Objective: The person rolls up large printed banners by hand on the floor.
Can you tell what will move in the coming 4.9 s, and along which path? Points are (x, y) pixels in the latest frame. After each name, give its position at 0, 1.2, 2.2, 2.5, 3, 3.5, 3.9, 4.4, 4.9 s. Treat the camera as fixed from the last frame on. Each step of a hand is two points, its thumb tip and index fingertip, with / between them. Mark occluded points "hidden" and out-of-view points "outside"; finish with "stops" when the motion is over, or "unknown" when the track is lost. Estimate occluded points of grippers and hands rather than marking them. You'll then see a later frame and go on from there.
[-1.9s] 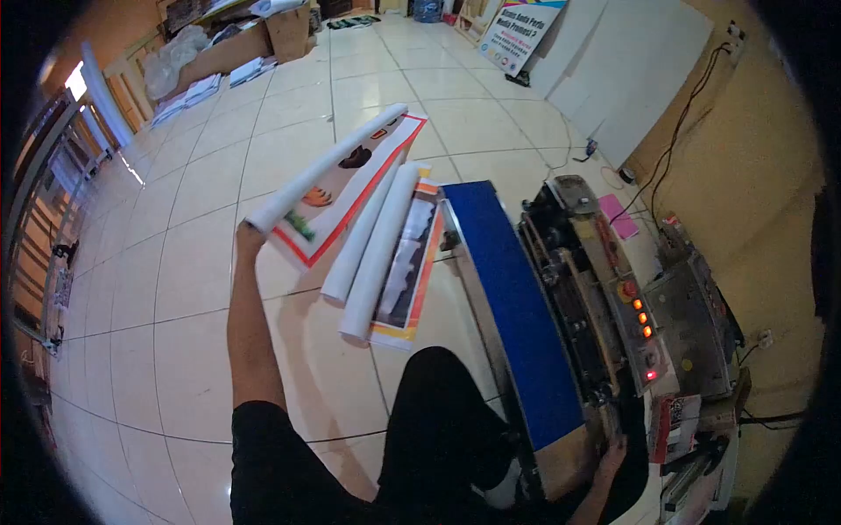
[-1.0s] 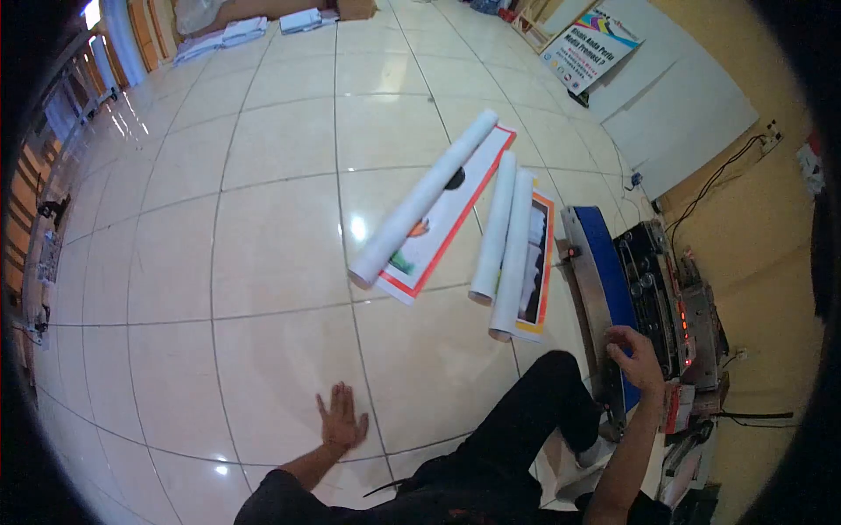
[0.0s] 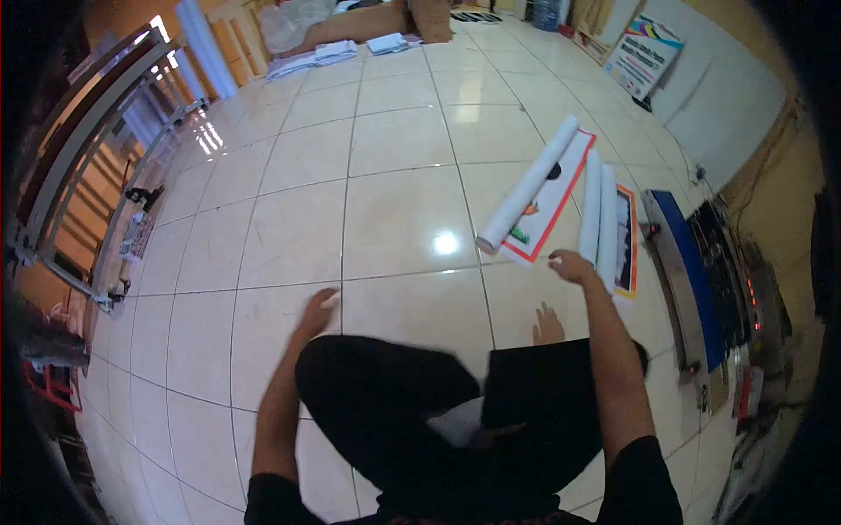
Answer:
large red-bordered food banner: (541, 190) (420, 273) (398, 164) (405, 202) (409, 204) (411, 209) (412, 209) (411, 196) (410, 196)
left hand: (333, 302)/(335, 292) (320, 292)/(302, 280) (231, 181)/(224, 181) (276, 304)/(274, 287) (291, 314)/(286, 316) (418, 322)/(421, 296) (423, 317)/(420, 314) (412, 278)/(404, 282) (386, 271)/(379, 268)
right hand: (547, 263)/(550, 258) (526, 261)/(554, 248) (582, 133)/(582, 130) (576, 258)/(569, 245) (570, 275)/(576, 282) (453, 314)/(442, 291) (449, 315)/(444, 306) (444, 275)/(451, 273) (486, 283)/(480, 268)

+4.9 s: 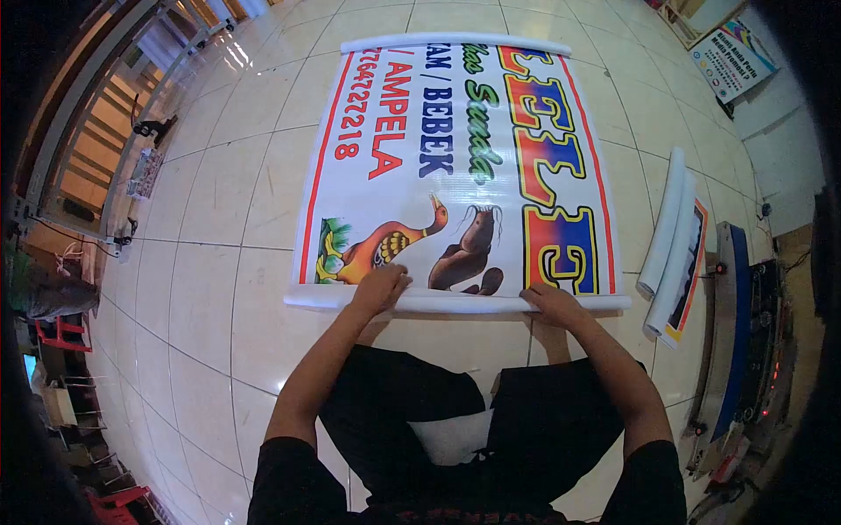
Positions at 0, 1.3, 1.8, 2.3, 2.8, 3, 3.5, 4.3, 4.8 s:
large red-bordered food banner: (457, 165) (454, 132) (455, 123) (456, 142) (462, 165) (464, 145) (473, 187) (463, 201) (466, 127)
left hand: (410, 282)/(403, 272) (406, 264)/(407, 228) (420, 221)/(417, 190) (417, 212)/(409, 186) (423, 246)/(422, 217) (431, 226)/(430, 194) (423, 234)/(418, 203) (471, 283)/(464, 236) (436, 221)/(427, 189)
right hand: (528, 318)/(526, 298) (498, 276)/(490, 237) (499, 214)/(500, 192) (506, 215)/(496, 191) (507, 249)/(504, 231) (496, 235)/(487, 203) (511, 214)/(513, 191) (493, 165)/(497, 161) (508, 225)/(506, 198)

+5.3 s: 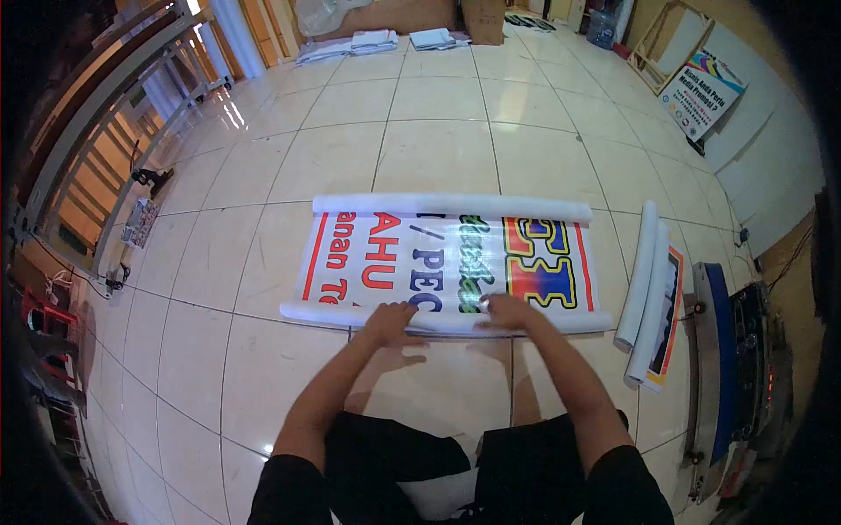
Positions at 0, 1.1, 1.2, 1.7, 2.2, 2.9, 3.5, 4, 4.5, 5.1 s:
large red-bordered food banner: (449, 264) (442, 347) (445, 326) (451, 234) (437, 236) (454, 258) (451, 320) (444, 304) (444, 309) (445, 356)
left hand: (422, 340)/(412, 312) (447, 415)/(461, 392) (454, 420)/(464, 387) (434, 321)/(419, 288) (413, 286)/(402, 266) (431, 311)/(428, 287) (437, 405)/(444, 372) (451, 360)/(449, 329) (432, 252)/(418, 238) (278, 353)/(271, 348)
right hand: (482, 321)/(484, 298) (464, 329)/(452, 313) (478, 265)/(481, 247) (465, 317)/(470, 293) (432, 376)/(433, 341) (434, 384)/(432, 356) (452, 408)/(452, 371) (449, 340)/(458, 324) (461, 338)/(459, 302) (459, 373)/(450, 341)

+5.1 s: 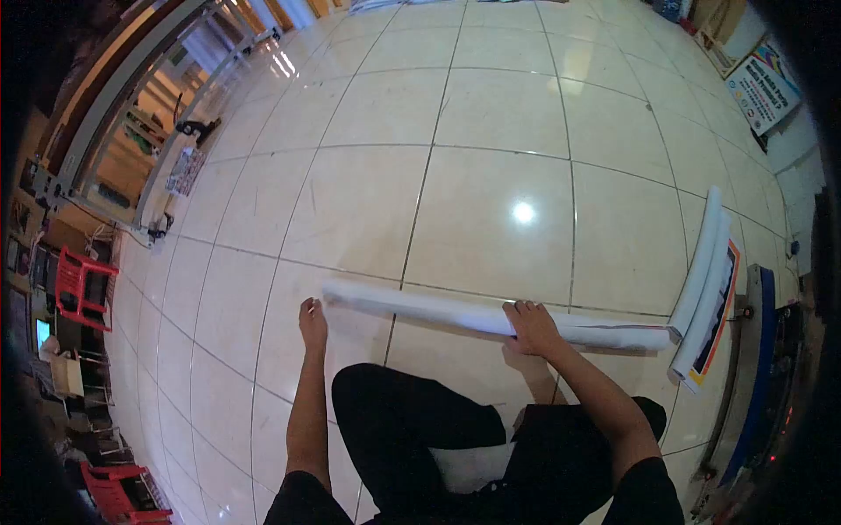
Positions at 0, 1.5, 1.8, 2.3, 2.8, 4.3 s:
large red-bordered food banner: (499, 319) (509, 327) (536, 256) (531, 294) (472, 304) (506, 236)
left hand: (322, 302)/(315, 295) (335, 286)/(317, 268) (359, 277)/(344, 253) (478, 316)/(487, 276) (483, 334)/(489, 299) (395, 247)/(386, 224)
right hand: (511, 339)/(507, 303) (500, 347)/(501, 316) (510, 277)/(523, 246) (555, 293)/(572, 267) (619, 323)/(640, 313) (515, 263)/(520, 233)

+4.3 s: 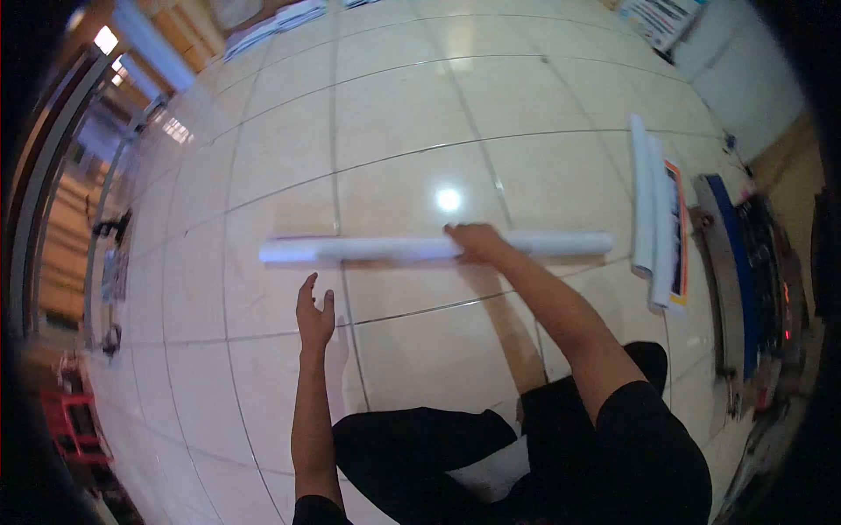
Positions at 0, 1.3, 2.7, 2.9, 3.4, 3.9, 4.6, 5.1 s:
large red-bordered food banner: (438, 248) (728, 443) (737, 455) (737, 455) (737, 455) hidden hidden hidden
orange-bordered plastic container banner: (669, 227) (669, 227) (668, 228) (655, 225) (519, 314) (433, 349) (435, 282) (424, 225)
small yellow-green banner: (643, 194) (643, 194) (643, 194) (643, 194) (643, 194) (635, 206) (648, 212) (648, 212)
left hand: (331, 294)/(313, 273) (689, 373)/(689, 360) (688, 289)/(682, 266) (658, 300)/(660, 263) (418, 332)/(422, 295) (453, 342)/(463, 311) (425, 365)/(428, 345) (355, 375)/(354, 367)
right hand: (457, 264)/(451, 232) (667, 417)/(683, 399) (695, 445)/(702, 449) (698, 443)/(703, 448) (673, 374)/(683, 360) (596, 243)/(596, 221) (474, 214)/(477, 197) (562, 304)/(552, 296)

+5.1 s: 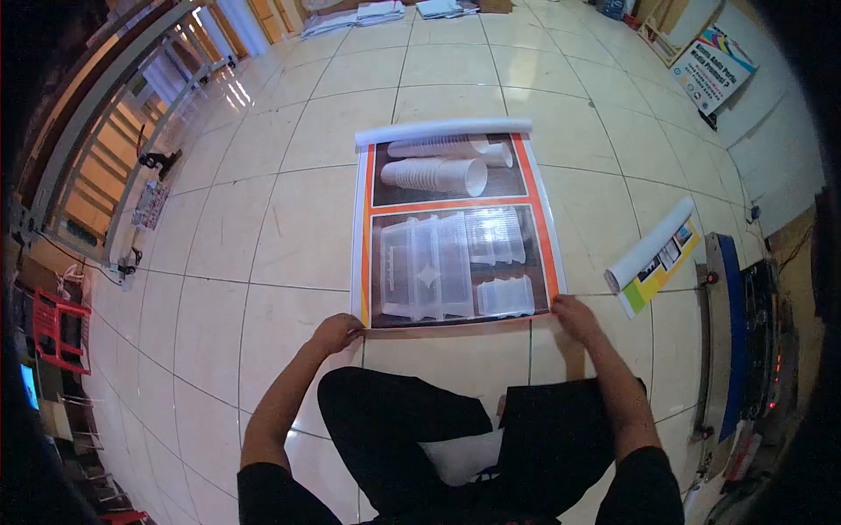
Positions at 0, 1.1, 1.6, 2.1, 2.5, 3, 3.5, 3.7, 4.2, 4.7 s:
orange-bordered plastic container banner: (453, 223) (440, 231) (445, 223) (446, 201) (442, 221) (440, 200) (442, 243) (442, 238) (442, 287) (440, 225)
left hand: (361, 334)/(362, 328) (355, 318)/(342, 311) (426, 339)/(430, 319) (381, 304)/(393, 274) (353, 328)/(360, 310) (380, 285)/(388, 266) (375, 311)/(380, 283) (417, 303)/(422, 273) (412, 326)/(413, 295) (393, 222)/(389, 204)
right hand: (559, 316)/(551, 307) (486, 361)/(472, 329) (519, 333)/(505, 313) (530, 290)/(521, 268) (551, 321)/(545, 305) (526, 281)/(517, 263) (518, 299)/(513, 280) (479, 298)/(470, 276) (485, 317)/(482, 300) (486, 218)/(490, 200)

